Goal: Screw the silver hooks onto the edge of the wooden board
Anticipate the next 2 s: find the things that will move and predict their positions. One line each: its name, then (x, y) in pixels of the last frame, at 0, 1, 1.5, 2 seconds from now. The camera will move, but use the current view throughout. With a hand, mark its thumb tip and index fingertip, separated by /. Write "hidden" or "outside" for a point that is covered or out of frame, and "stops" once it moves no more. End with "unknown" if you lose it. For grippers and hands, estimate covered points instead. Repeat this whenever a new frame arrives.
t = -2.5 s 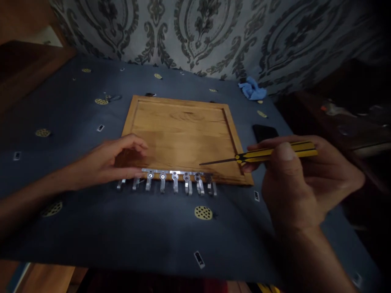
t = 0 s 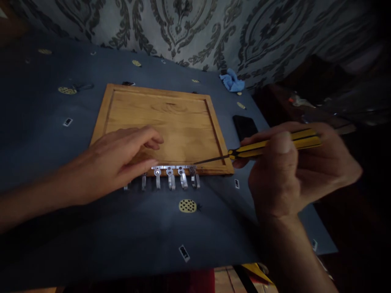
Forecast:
left hand: (157, 161)/(160, 149) (109, 106)/(113, 101) (60, 75)/(57, 71) (77, 88)/(71, 80)

